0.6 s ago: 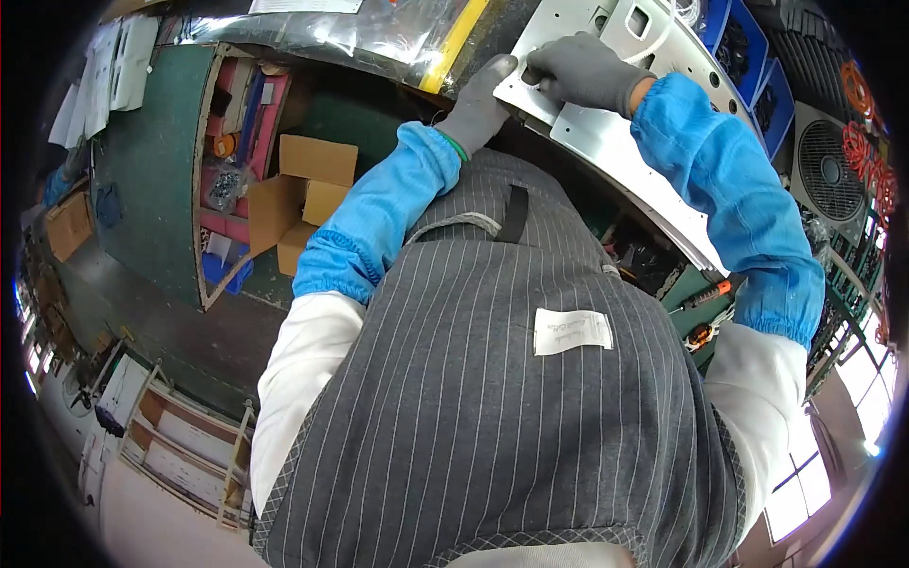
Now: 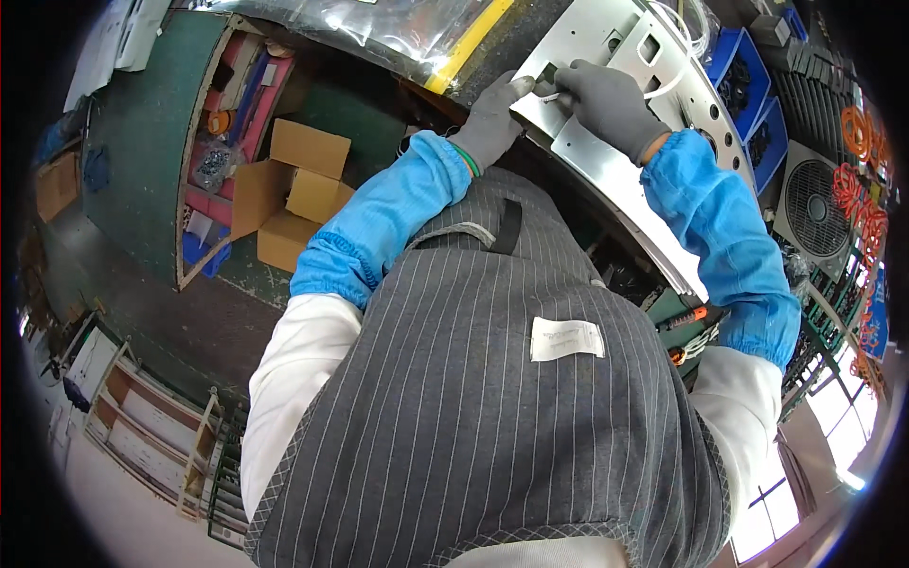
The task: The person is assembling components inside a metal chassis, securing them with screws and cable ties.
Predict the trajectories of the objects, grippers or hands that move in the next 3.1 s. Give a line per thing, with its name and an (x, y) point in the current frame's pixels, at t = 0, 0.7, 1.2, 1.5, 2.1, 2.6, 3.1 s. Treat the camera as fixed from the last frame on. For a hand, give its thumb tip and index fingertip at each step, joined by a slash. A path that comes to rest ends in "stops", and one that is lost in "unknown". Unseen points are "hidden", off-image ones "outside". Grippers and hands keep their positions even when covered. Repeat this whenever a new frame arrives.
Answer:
left hand: (531, 100)/(542, 85) (529, 101)/(527, 77) (529, 84)/(534, 80) (523, 81)/(529, 74) stops
right hand: (570, 96)/(565, 88) (554, 93)/(550, 93) (554, 91)/(552, 92) (547, 92)/(552, 95) (558, 89)/(552, 84) stops

